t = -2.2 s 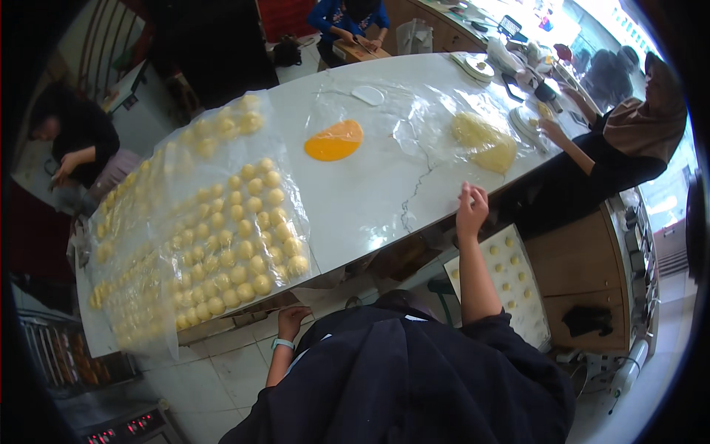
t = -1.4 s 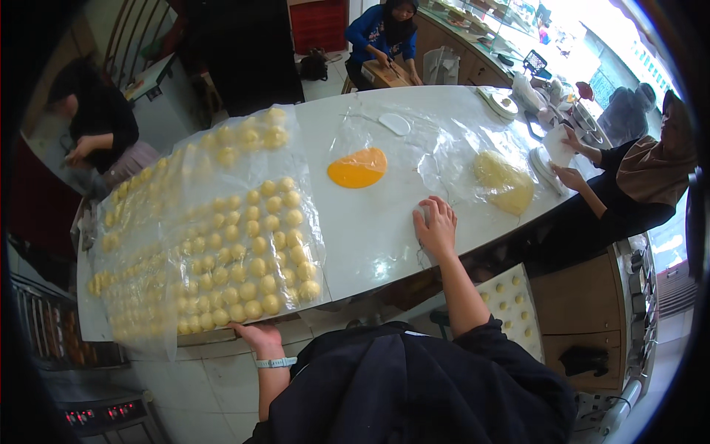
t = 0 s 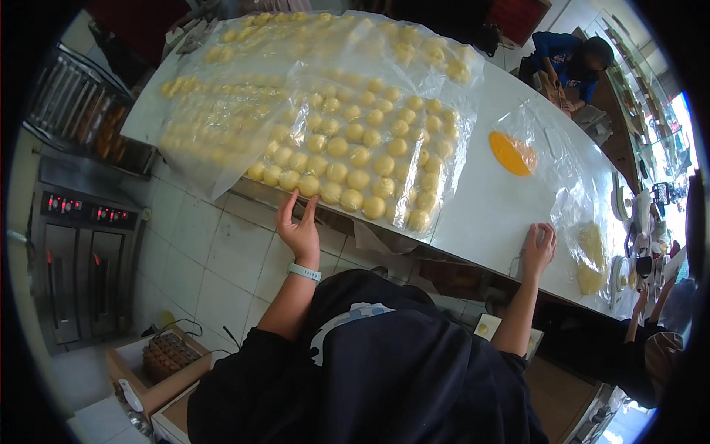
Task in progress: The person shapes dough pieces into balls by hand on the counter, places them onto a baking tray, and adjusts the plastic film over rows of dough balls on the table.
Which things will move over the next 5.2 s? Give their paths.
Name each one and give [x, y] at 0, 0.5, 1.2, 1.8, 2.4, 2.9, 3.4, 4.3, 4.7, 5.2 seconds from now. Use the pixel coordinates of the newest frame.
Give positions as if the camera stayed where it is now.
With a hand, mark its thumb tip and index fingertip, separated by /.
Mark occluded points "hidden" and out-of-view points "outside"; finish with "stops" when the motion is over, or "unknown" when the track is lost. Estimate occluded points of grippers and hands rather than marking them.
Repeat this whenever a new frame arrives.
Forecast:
clear plastic film: [364, 150] [357, 147] [361, 131] [355, 150] stops
left hand: [314, 196]/[297, 187] [262, 178]/[253, 165] [264, 102]/[264, 97] [240, 164]/[246, 157] [230, 187]/[216, 171] [215, 180]/[219, 179] [225, 199]/[227, 197] [475, 247]/[480, 215] [473, 273]/[504, 240] [474, 276]/[508, 246]
right hand: [535, 224]/[542, 224] [433, 249]/[450, 225] [385, 218]/[392, 202] [431, 237]/[428, 231] [454, 234]/[452, 229] [485, 221]/[484, 216] [484, 223]/[483, 219] [490, 228]/[492, 220] [621, 218]/[624, 211] [614, 197]/[618, 189]

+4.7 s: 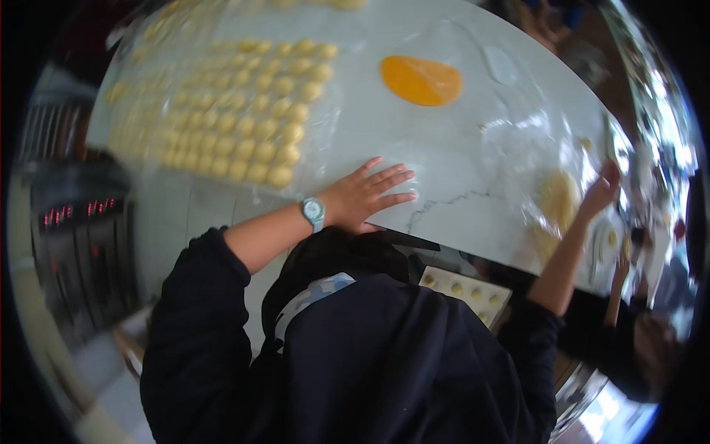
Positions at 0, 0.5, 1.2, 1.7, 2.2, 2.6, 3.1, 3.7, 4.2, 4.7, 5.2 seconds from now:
small yellow dough ball: [585, 143] [608, 145] [419, 193] hidden hidden hidden hidden hidden [416, 174] [406, 180] [412, 194]
left hand: [380, 225]/[413, 186] [383, 228]/[419, 193] [305, 198]/[290, 191] outside outside outside [111, 433]/[130, 430] [196, 179]/[207, 168] [191, 184]/[200, 173] [183, 191]/[190, 180] [178, 188]/[185, 177]
right hand: [606, 168]/[611, 159] [602, 140]/[608, 131] [404, 185]/[413, 184] [410, 168]/[420, 164] [405, 182]/[412, 179] [378, 199]/[386, 194] [409, 187]/[418, 185] [413, 126]/[422, 124] [417, 148]/[433, 135] [396, 183]/[411, 164] [411, 182]/[421, 174]

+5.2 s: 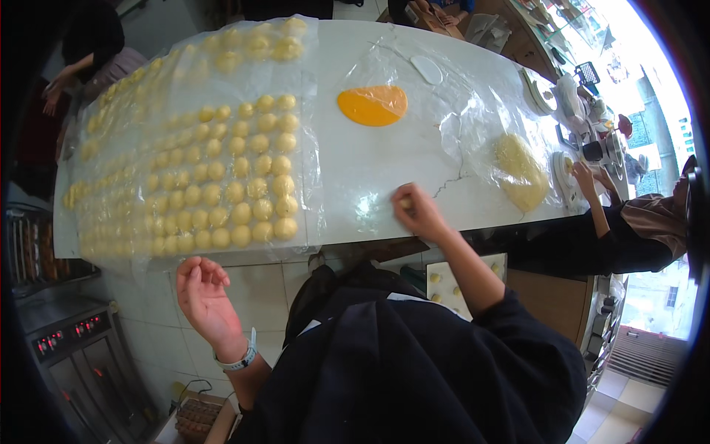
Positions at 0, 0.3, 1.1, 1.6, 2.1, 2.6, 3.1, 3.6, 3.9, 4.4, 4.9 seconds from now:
small yellow dough ball: [405, 203] [385, 182] [405, 201] [418, 213] [460, 351] [452, 347] stops
left hand: [192, 267]/[196, 253] [195, 265]/[199, 251] [203, 251]/[210, 239] [307, 215]/[319, 210] [419, 290]/[420, 289] [434, 327]/[430, 322] [462, 343]/[471, 341] [269, 343]/[268, 336] [257, 380]/[253, 377] [282, 360]/[279, 357] [299, 377]/[297, 374]
right hand: [395, 195]/[402, 185] [379, 178]/[382, 163] [397, 151]/[401, 141] [395, 211]/[413, 186] [450, 343]/[452, 341] [433, 339]/[442, 337] [445, 349]/[452, 346] [426, 335]/[426, 334] [404, 348]/[404, 342] [393, 329]/[396, 330] [416, 379]/[416, 381]

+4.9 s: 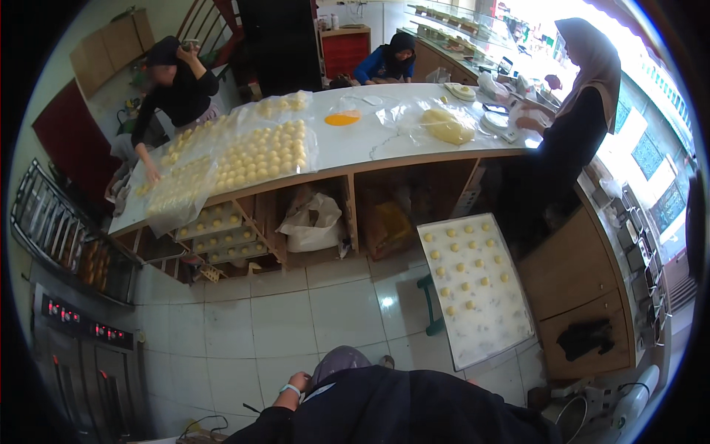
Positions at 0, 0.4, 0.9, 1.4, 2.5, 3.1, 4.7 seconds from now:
small yellow dough ball: hidden [444, 109] [444, 109] [444, 109] [444, 109] [444, 109] [372, 165]
left hand: [312, 376]/[311, 377] [311, 357]/[307, 356] [279, 357]/[278, 357] [251, 333]/[250, 334] [281, 294]/[280, 299] [279, 267]/[282, 267] [288, 274]/[284, 273]
right hand: [447, 386]/[449, 390] [428, 366]/[429, 366] [403, 362]/[405, 364] [380, 346]/[382, 345] [370, 178]/[374, 176] [422, 171]/[409, 159] [374, 160]/[371, 150]

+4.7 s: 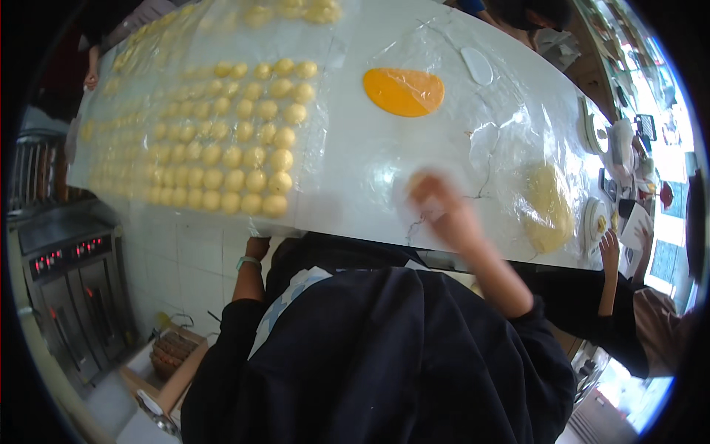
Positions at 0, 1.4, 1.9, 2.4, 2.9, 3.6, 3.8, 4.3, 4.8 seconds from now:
small yellow dough ball: [417, 182] hidden [395, 185] [391, 192] [405, 199] [395, 184] [403, 186] [407, 337] [437, 350]
left hand: [269, 237]/[266, 232] [259, 252]/[260, 250] [258, 247]/[261, 246] [257, 251]/[260, 250] [260, 246]/[262, 246] [258, 257]/[260, 256] [262, 246]/[263, 247] [295, 229]/[292, 228] [282, 237]/[280, 235]
right hand: [418, 204]/[422, 180] [412, 138]/[420, 135] [395, 167]/[418, 148] [382, 186]/[397, 165] [394, 183]/[406, 175] [382, 175]/[400, 165] [391, 191]/[415, 166] [406, 335]/[406, 328] [433, 346]/[438, 349]

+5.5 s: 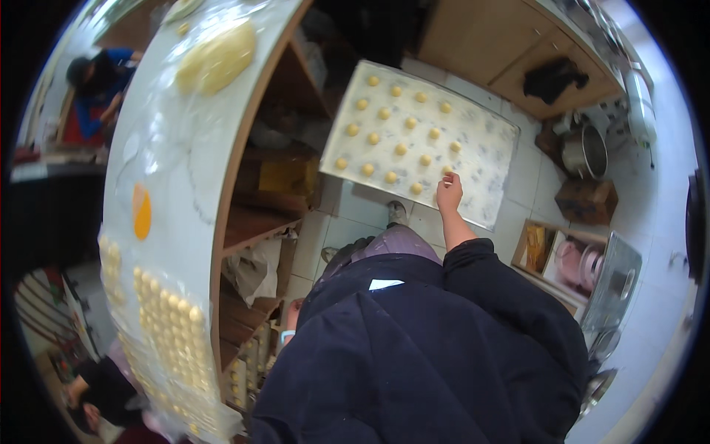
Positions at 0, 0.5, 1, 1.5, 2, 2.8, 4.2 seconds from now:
small yellow dough ball: [183, 30] [183, 30] [183, 30] outside [180, 234] hidden [178, 247]
left hand: [303, 296]/[305, 294] [296, 319]/[300, 319] [324, 307]/[324, 306] [343, 311]/[343, 311] [312, 303]/[312, 302] [310, 308]/[314, 305] [323, 306]/[326, 303]
right hand: [441, 178]/[445, 169] [319, 103]/[323, 96] [213, 18]/[217, 7] [194, 9]/[193, 4] [189, 230]/[182, 225] [181, 220]/[177, 216] [201, 232]/[186, 227]

